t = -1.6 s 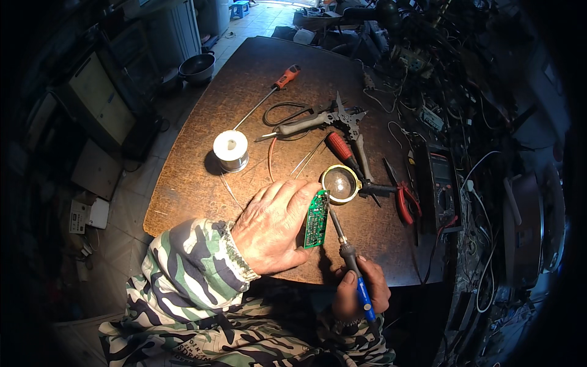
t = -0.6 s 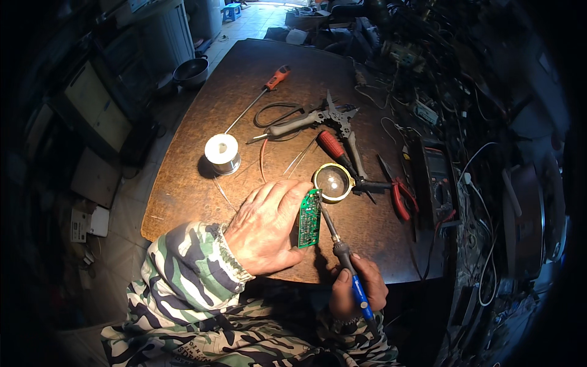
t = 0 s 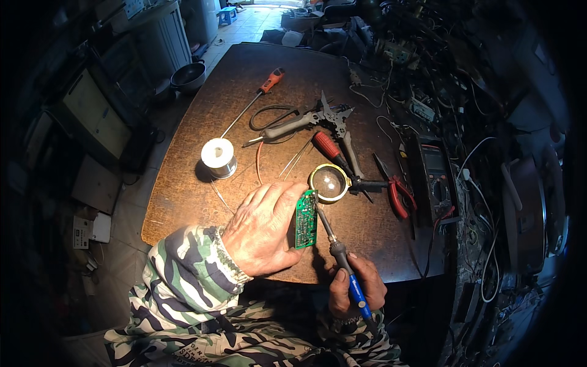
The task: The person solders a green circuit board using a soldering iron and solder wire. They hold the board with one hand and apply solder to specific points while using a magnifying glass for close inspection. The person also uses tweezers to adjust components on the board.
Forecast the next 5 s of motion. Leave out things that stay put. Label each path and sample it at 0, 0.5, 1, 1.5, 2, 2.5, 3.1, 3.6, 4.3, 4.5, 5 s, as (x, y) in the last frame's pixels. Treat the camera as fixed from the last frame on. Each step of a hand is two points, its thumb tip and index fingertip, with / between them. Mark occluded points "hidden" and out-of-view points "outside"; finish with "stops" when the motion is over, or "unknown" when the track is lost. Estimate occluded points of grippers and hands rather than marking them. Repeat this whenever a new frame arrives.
green circuit board: (306, 219) (306, 220) (307, 220) (308, 220) (308, 220) (307, 218) (306, 220) (303, 223) (316, 230) stops
blue-handled soldering iron: (344, 262) (344, 263) (345, 262) (343, 262) (358, 262) (360, 261) (366, 247) (376, 242) (379, 240) (377, 239) (383, 241)
right hand: (339, 272)/(351, 254) (340, 272)/(351, 254) (341, 272)/(352, 254) (341, 272)/(352, 253) (344, 271)/(364, 253) (351, 272)/(368, 249) (363, 251)/(365, 235) (379, 241)/(371, 229) (383, 238)/(375, 225) (383, 239)/(375, 225) (387, 240)/(381, 227)

